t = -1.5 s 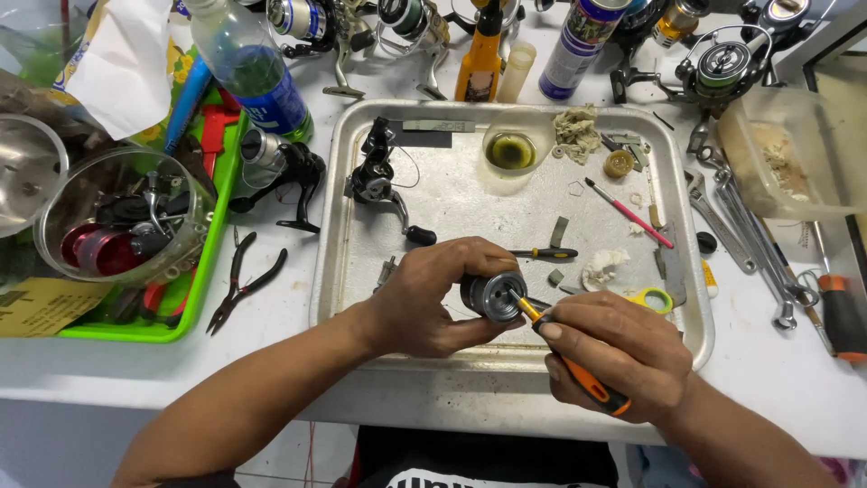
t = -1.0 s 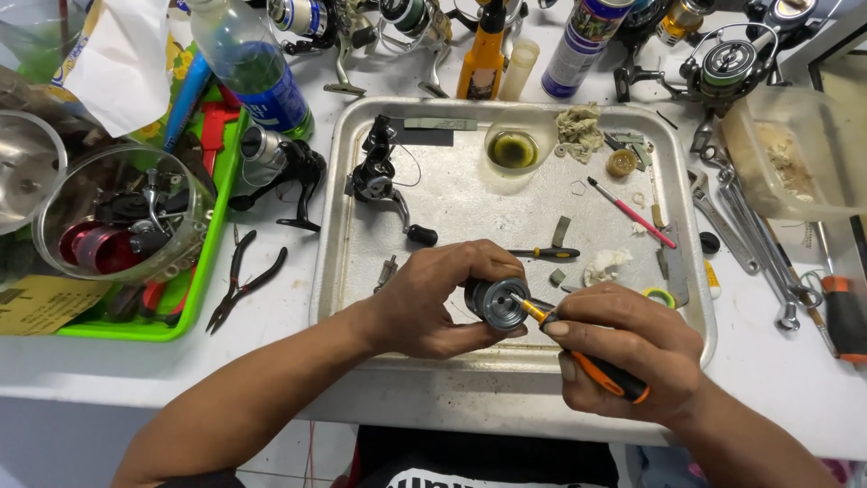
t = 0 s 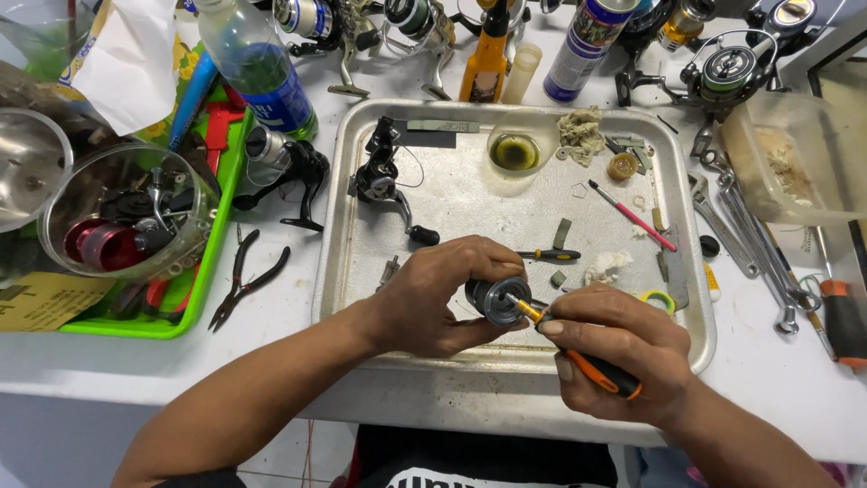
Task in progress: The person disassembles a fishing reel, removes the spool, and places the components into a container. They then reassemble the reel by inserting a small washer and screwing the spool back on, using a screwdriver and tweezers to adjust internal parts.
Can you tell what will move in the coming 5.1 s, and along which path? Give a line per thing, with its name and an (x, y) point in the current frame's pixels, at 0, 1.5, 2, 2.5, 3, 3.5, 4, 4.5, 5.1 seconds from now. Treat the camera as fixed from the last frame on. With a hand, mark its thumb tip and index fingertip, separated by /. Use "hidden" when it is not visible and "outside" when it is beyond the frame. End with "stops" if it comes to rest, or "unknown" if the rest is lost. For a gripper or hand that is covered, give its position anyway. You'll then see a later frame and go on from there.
silver-grey reel spool: (503, 298) (501, 292) (481, 256) (492, 263) (495, 264) (490, 251) (487, 252) (483, 248) (487, 255)
orange and black screwdriver: (580, 354) (582, 345) (648, 254) (585, 364) (544, 347) (616, 314) (629, 240) (635, 235) (634, 243)
crumpled white tissue wad: (607, 266) (607, 266) (607, 266) (607, 266) (607, 266) (607, 266) (607, 266) (607, 266) (591, 290)
left hand: (520, 327)/(510, 280) (520, 315)/(506, 274) (495, 275)/(485, 233) (511, 288)/(497, 243) (505, 269)/(499, 242) (495, 274)/(503, 231) (498, 275)/(501, 231) (498, 286)/(489, 236) (501, 288)/(501, 237)
right hand: (563, 360)/(552, 326) (562, 344)/(557, 319) (634, 250)/(624, 235) (549, 343)/(570, 347) (508, 332)/(533, 333) (578, 293)/(583, 305) (626, 256)/(606, 233) (627, 249)/(642, 241) (591, 297)/(591, 267)

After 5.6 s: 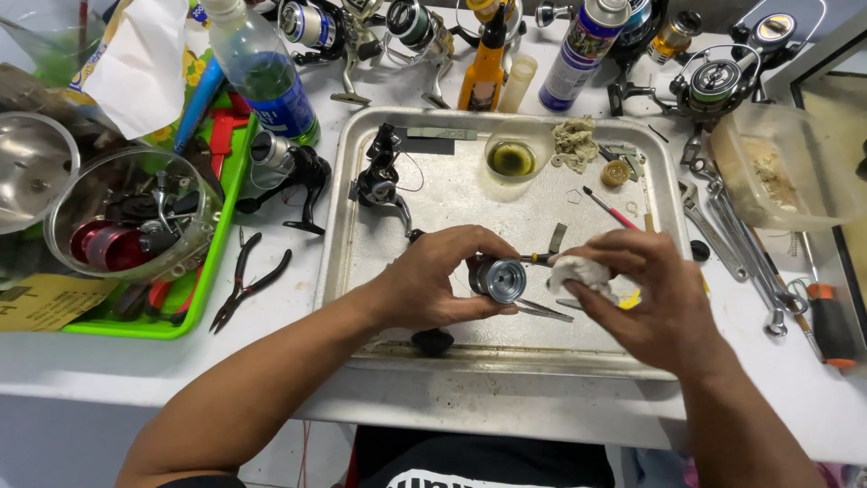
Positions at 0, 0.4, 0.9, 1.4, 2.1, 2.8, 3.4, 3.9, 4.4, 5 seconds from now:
silver-grey reel spool: (500, 279) (497, 297) (490, 282) (507, 273) (492, 275) (507, 280) (489, 291) (274, 266) (35, 239) (22, 242)
crumpled white tissue wad: (578, 277) (557, 299) (542, 286) (532, 278) (535, 285) (538, 291) (526, 298) (542, 280) (636, 271) (626, 286)
left hand: (511, 314)/(513, 264) (513, 330)/(517, 283) (513, 301)/(508, 265) (516, 261)/(511, 257) (512, 283)/(511, 256) (510, 285)/(521, 260) (505, 311)/(503, 282) (501, 262)/(514, 255) (97, 211)/(47, 221) (88, 232)/(45, 229)
right hand: (574, 295)/(603, 242) (521, 310)/(515, 295) (520, 299)/(507, 276) (520, 281)/(511, 264) (516, 282)/(504, 266) (513, 279)/(516, 270) (506, 290)/(515, 286) (551, 283)/(550, 286) (646, 262)/(644, 244) (592, 260)/(603, 232)

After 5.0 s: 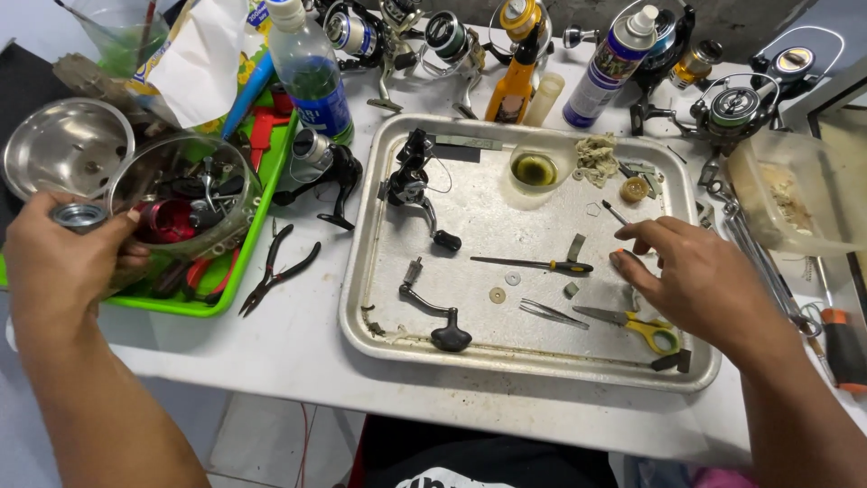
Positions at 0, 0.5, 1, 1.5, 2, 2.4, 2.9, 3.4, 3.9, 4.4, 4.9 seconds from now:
silver-grey reel spool: (79, 216) (17, 216) (130, 220) (478, 253) (463, 262) (463, 268) (469, 265) (454, 246) (462, 256) stops
round clear plastic parts container: (184, 195) (168, 191) (306, 221) (576, 297) (561, 294) (556, 289) (553, 286) (542, 267) (531, 276) (544, 277) (544, 284)
red reel spool: (165, 221) (126, 208) (265, 238) (532, 285) (517, 288) (512, 288) (512, 288) (503, 270) (509, 287) (619, 279) (624, 282)
black reel side plate: hidden hidden (304, 196) (571, 273) (558, 275) (555, 273) (549, 271) (537, 250) (543, 255) (549, 261) (552, 267)
silver reel crank with black knob: hidden (187, 185) (349, 245) (591, 310) (578, 302) (573, 298) (563, 297) (559, 273) (561, 282) (564, 290) (564, 300)
small grey sandpaper strip: (576, 247) (576, 247) (575, 254) (579, 240) (583, 225) stops
left hand: (137, 211)/(99, 205) (79, 215)/(45, 201) (206, 222)/(183, 202) (502, 266)/(502, 252) (492, 269)/(490, 258) (493, 274)/(487, 260) (496, 273)/(491, 256) (480, 250)/(490, 216) (491, 261)/(492, 233) (491, 258)/(487, 240) (492, 260)/(483, 247)
right hand: (611, 265)/(621, 241) (598, 276)/(603, 257) (559, 295)/(568, 289) (599, 260)/(595, 290) (633, 236)/(634, 228) (636, 235)/(636, 231) (573, 285)/(589, 266) (573, 312)/(580, 287) (518, 275)/(535, 269) (595, 266)/(591, 250) (596, 257)/(589, 254)

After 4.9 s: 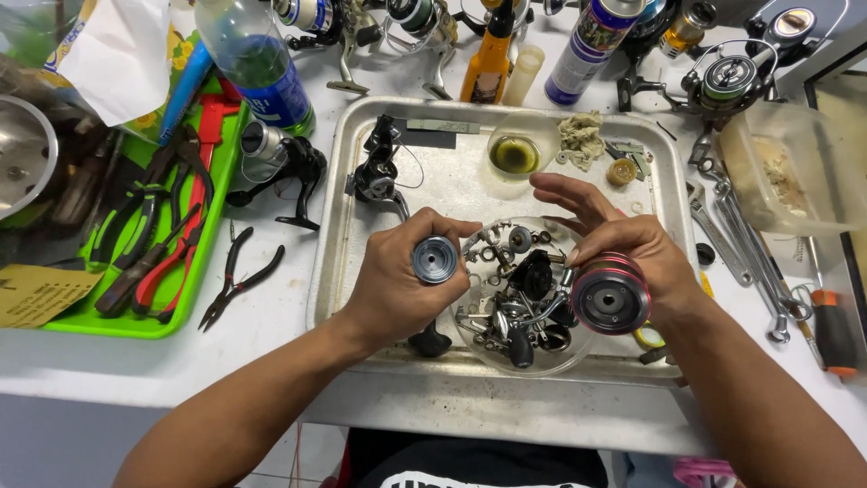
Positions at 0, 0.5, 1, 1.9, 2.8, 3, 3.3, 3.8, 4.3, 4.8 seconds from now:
silver-grey reel spool: (433, 259) (433, 258) (438, 266) (446, 273) (437, 266) (440, 268) (449, 279) (440, 269) stops
red reel spool: (610, 294) (599, 298) (592, 301) (583, 301) (552, 255) (532, 272) (521, 280) (519, 276) (547, 252) (535, 301)
left hand: (468, 268)/(457, 256) (467, 269)/(456, 255) (472, 276)/(464, 262) (476, 282)/(469, 265) (472, 272)/(464, 257) (472, 276)/(468, 257) (479, 288)/(470, 270) (473, 277)/(468, 259) stops
right hand: (580, 265)/(571, 263) (576, 273)/(565, 261) (573, 274)/(559, 264) (568, 263)/(548, 265) (580, 238)/(581, 229) (549, 259)/(561, 247) (535, 258)/(536, 244) (536, 263)/(548, 249) (579, 244)/(590, 238) (553, 283)/(570, 273)

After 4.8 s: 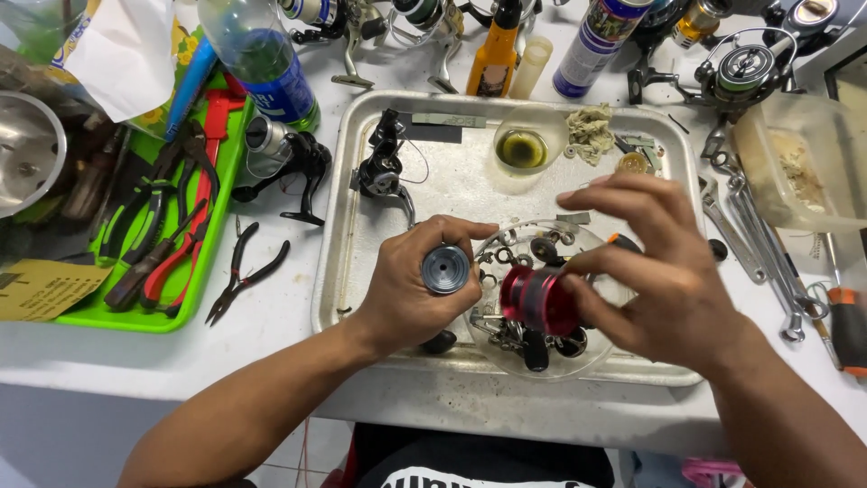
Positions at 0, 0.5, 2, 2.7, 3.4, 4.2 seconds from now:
red reel spool: (540, 300) (495, 307) (485, 303) (488, 308) (486, 305) (484, 300)
black reel side plate: hidden (555, 286) (552, 263) (547, 252) (557, 262) (536, 249)
silver reel crank with black knob: (567, 315) (570, 309) (550, 322) (555, 330) (558, 327) (561, 322)
right hand: (560, 281)/(576, 271) (607, 232)/(609, 228) (565, 285)/(558, 244) (549, 270)/(556, 229) (579, 269)/(601, 257) (594, 321)/(569, 285)

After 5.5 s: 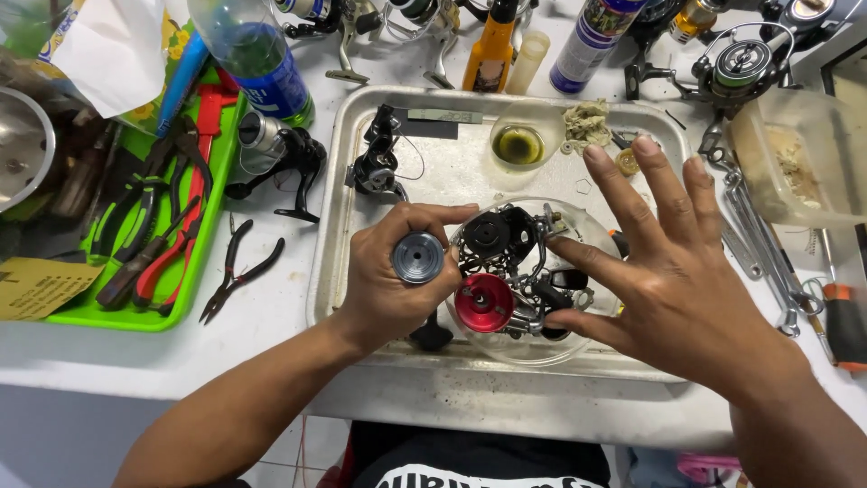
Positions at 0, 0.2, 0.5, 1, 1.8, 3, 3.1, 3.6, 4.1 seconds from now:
red reel spool: (484, 302) (485, 305) (487, 313) (515, 302) (565, 247) (537, 241) stops
black reel side plate: (509, 233) (507, 238) (516, 254) (535, 245) hidden hidden hidden hidden hidden
silver reel crank with black knob: (538, 264) (545, 242) (505, 227) hidden hidden hidden hidden hidden hidden
right hand: (549, 330)/(550, 243) (567, 263)/(581, 228) (525, 338)/(524, 286) (520, 343)/(529, 270) (569, 285)/(583, 211) (549, 280)/(557, 200) (549, 278)/(554, 200) (560, 291)/(577, 230) (518, 445)/(547, 349)

